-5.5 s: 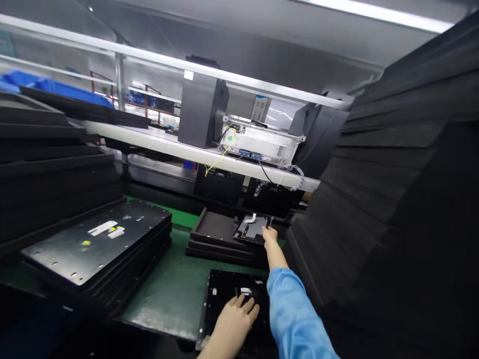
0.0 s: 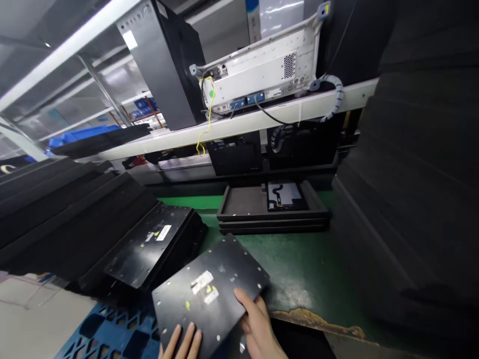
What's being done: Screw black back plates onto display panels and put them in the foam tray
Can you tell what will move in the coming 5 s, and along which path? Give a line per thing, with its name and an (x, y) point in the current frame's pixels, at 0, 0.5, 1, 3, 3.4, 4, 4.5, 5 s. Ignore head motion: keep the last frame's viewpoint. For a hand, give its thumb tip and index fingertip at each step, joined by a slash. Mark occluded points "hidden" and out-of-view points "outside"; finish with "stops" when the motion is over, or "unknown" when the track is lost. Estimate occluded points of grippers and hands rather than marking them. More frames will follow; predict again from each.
black plate with white and yellow stickers: (210, 294) (294, 298) (293, 284) stops

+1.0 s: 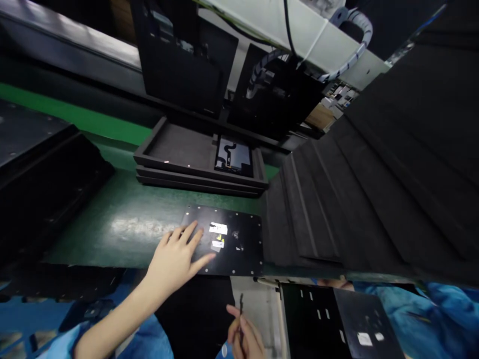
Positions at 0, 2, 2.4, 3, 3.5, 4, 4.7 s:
black plate with white and yellow stickers: (221, 240) (220, 239) (220, 239) (220, 239) (220, 239) (220, 239) (223, 212)
thin metal pry tool: hidden (251, 284) (253, 283) (249, 283) (250, 282) (249, 284) (222, 253)
left hand: (211, 250)/(203, 227) (231, 218)/(230, 209) (231, 218)/(229, 209) (230, 218)/(229, 210) (230, 219)/(230, 210) (227, 266)/(241, 248) (247, 208)/(242, 201)

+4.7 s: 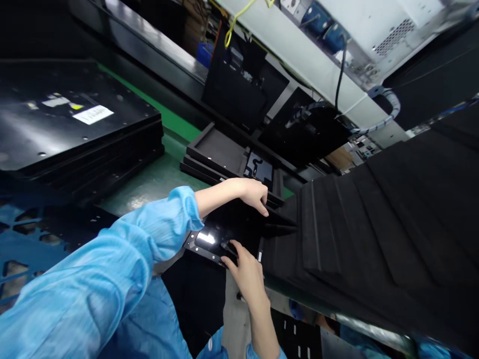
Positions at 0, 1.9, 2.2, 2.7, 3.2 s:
black plate with white and yellow stickers: (243, 214) (236, 214) (235, 217) (235, 227) (237, 231)
glossy black display panel: (221, 242) (255, 148) (228, 141) stops
thin metal pry tool: (231, 250) (281, 126) (282, 108) hidden hidden
left hand: (267, 216)/(262, 210) (252, 248)/(254, 229) (251, 248)/(250, 231) (240, 248)/(246, 238) (240, 249)/(248, 241)
right hand: (226, 256)/(232, 242) (271, 122)/(271, 128) (270, 107)/(268, 110) (243, 261)/(236, 261) unknown

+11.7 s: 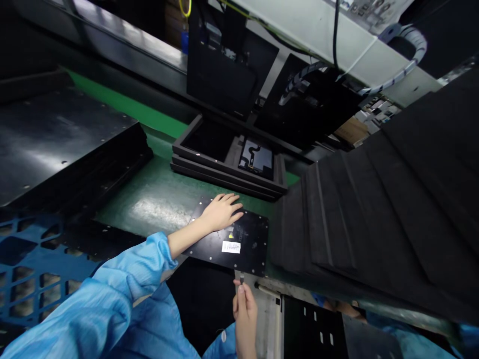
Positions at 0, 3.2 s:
black plate with white handwritten label: (228, 236) (247, 198)
thin metal pry tool: (242, 283) (239, 255)
left hand: (242, 214)/(242, 206) (261, 194)/(254, 190)
right hand: (241, 286)/(232, 282) (228, 257)/(236, 244)

